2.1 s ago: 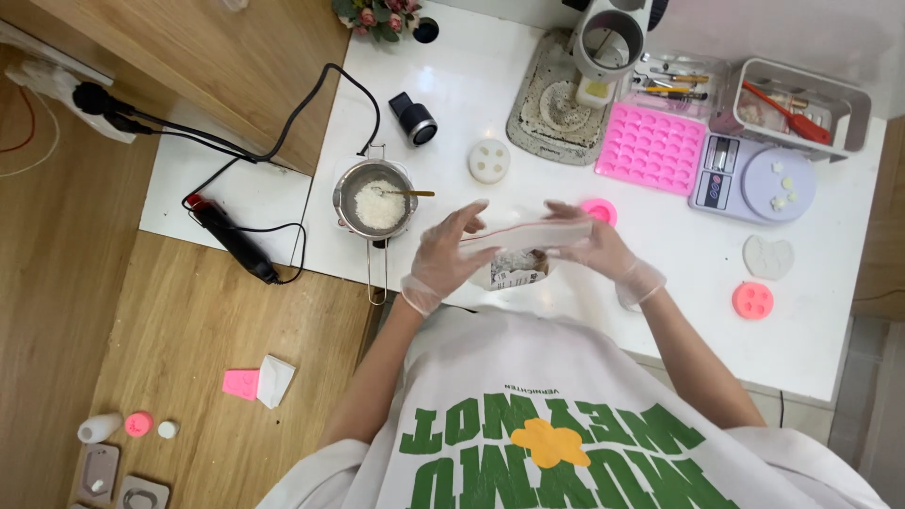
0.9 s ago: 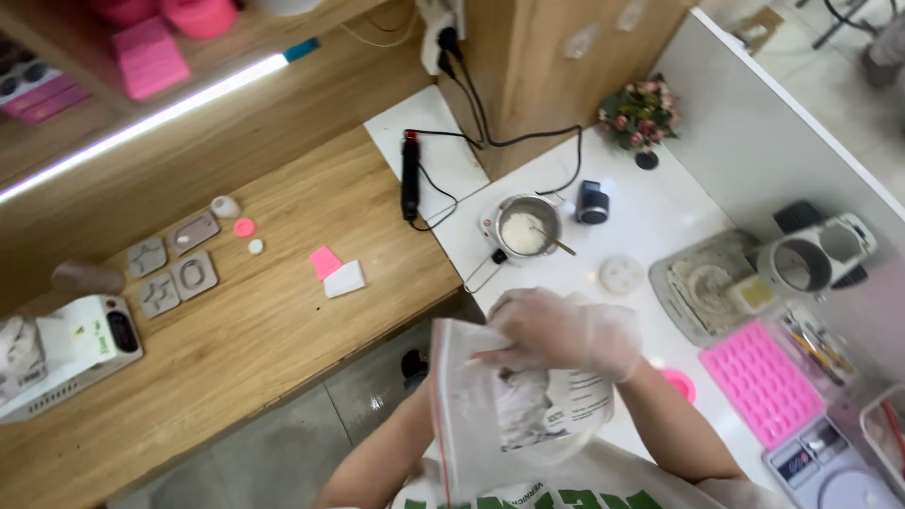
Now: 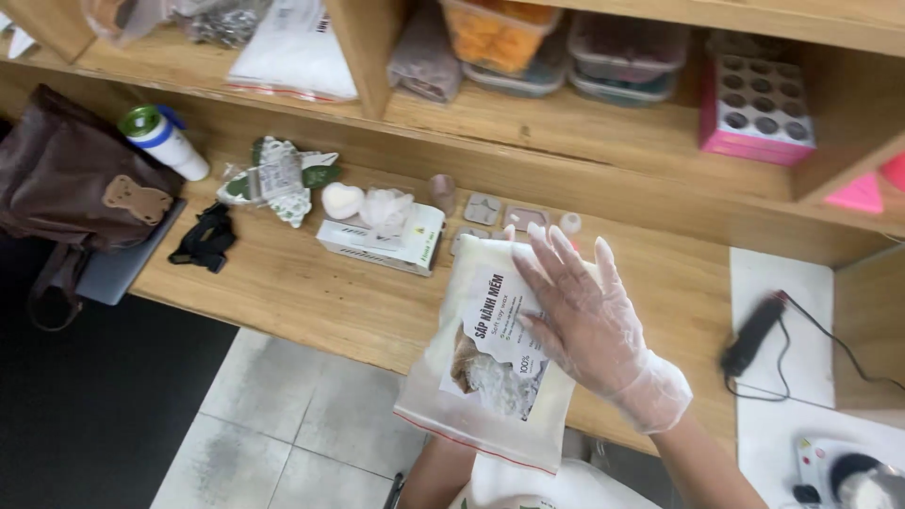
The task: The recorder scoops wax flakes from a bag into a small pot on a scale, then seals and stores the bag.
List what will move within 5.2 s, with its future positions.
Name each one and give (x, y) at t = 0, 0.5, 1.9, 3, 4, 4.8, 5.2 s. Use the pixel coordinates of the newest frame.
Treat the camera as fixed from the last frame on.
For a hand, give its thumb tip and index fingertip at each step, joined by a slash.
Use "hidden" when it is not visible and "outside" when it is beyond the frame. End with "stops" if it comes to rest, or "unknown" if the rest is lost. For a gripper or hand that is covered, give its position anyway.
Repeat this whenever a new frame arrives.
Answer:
zip bag of soy wax flakes: (492, 353) (364, 228) outside outside outside outside hidden
left hand: (436, 242)/(463, 240) (304, 226)/(346, 214) outside (297, 90)/(294, 57) (273, 96)/(261, 14) (421, 225)/(451, 238) (557, 303)/(578, 324)
right hand: (521, 319)/(515, 255) (412, 182)/(425, 120) outside (350, 114)/(353, 88) (304, 132)/(298, 104) (468, 272)/(470, 261) (585, 385)/(593, 374)

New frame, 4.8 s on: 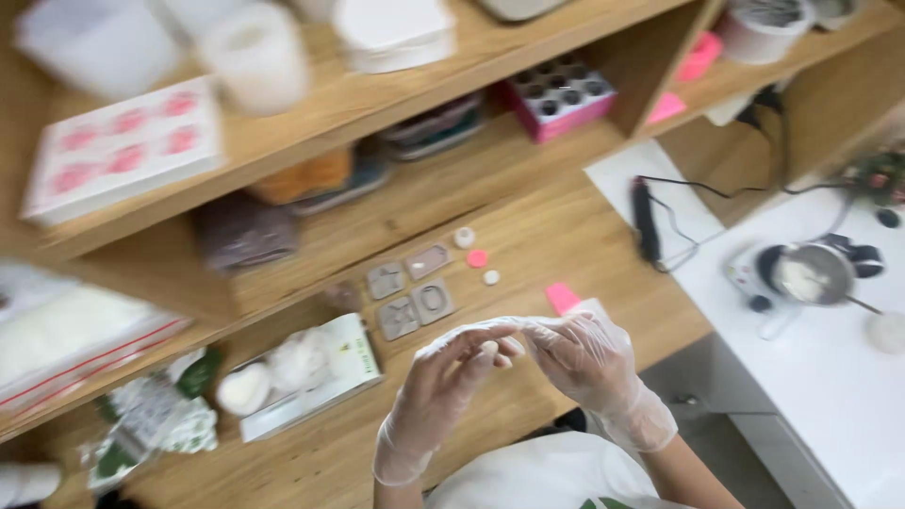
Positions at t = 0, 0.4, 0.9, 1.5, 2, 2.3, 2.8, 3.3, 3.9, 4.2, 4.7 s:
small gold metal spoon: (857, 301) (857, 301) (857, 301) (857, 301) (857, 301) (812, 144) (857, 73) (822, 114) (827, 112) (816, 124) (809, 140)
left hand: (494, 355)/(517, 331) (643, 286)/(666, 281) (663, 275)/(653, 276) (667, 266)/(649, 275) (644, 241)/(641, 250) (642, 244)/(638, 255) (648, 245)/(642, 255) stops
right hand: (533, 332)/(531, 324) (699, 313)/(702, 301) (809, 280)/(800, 270) (804, 288)/(800, 281) (722, 238)/(731, 237) (712, 225)/(715, 224) (737, 179)/(727, 181) (741, 216)/(732, 205) (731, 210)/(724, 206) (735, 220)/(730, 213) (736, 230)/(730, 227)

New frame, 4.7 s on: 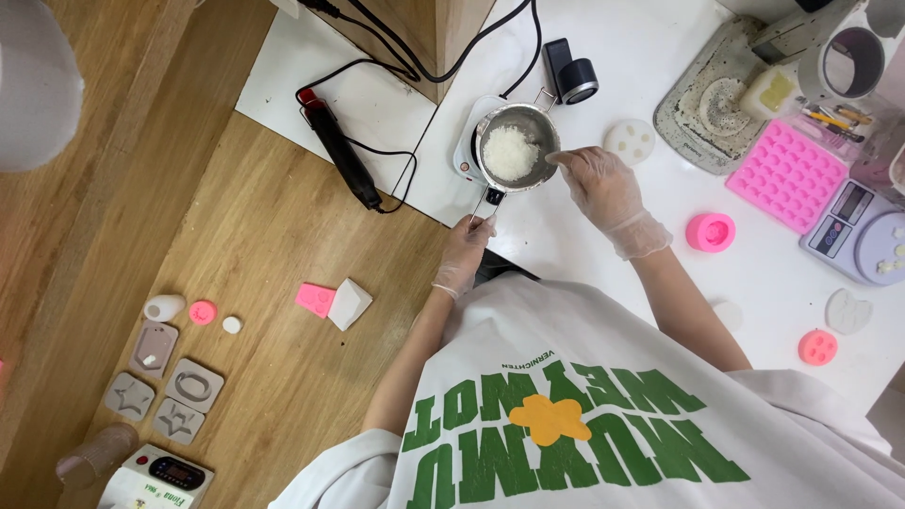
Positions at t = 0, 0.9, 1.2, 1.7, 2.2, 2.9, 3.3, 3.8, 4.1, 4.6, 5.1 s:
small gold metal spoon: (542, 150) (511, 169) (510, 141) (535, 161) (529, 140) (518, 157) (523, 161) (519, 148) (512, 165) (506, 158) (500, 140)
right hand: (562, 163)/(554, 160) (524, 158)/(525, 174) (518, 128)/(533, 157) (554, 154)/(544, 167) (550, 132)/(541, 146) (534, 149)/(527, 165) (552, 151)/(540, 165) (552, 140)/(544, 153) (543, 158)/(533, 170) (541, 151)/(536, 162) (537, 135)/(526, 146)

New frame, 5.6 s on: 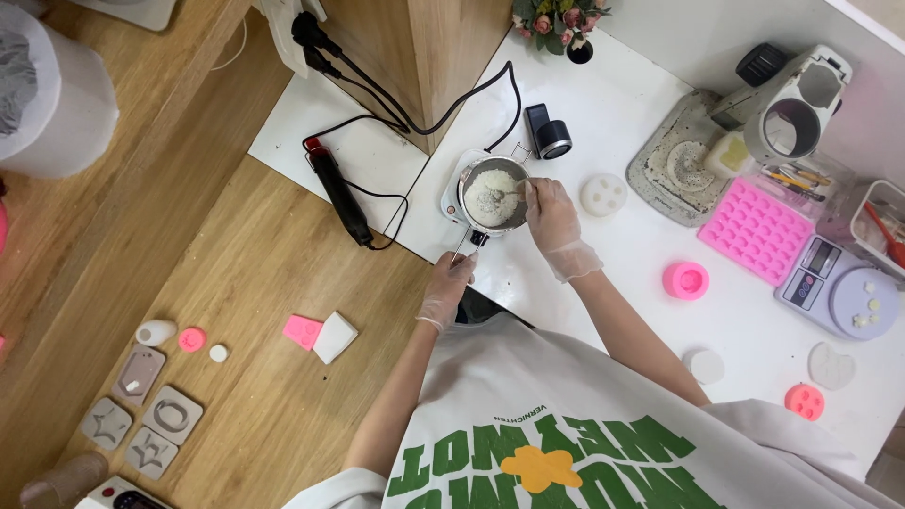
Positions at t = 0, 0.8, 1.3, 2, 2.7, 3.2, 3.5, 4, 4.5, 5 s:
small gold metal spoon: (515, 192) (520, 195) (519, 203) (493, 209) (476, 208) (466, 213) (481, 209) (483, 206) stops
left hand: (475, 256)/(471, 269) outside (574, 503)/outside (447, 268)/(427, 259) (453, 269)/(450, 276) (448, 272)/(444, 291) (443, 273)/(438, 298) (445, 274)/(442, 292) (462, 266)/(453, 289) (462, 269)/(455, 298)
right hand: (527, 185)/(525, 190) (534, 202)/(528, 197) (526, 203)/(530, 212) (498, 205)/(500, 208) (482, 203)/(489, 213) (467, 208)/(474, 214) (492, 205)/(497, 205) (485, 205)/(490, 200) (497, 203)/(497, 195) (492, 211)/(491, 200)

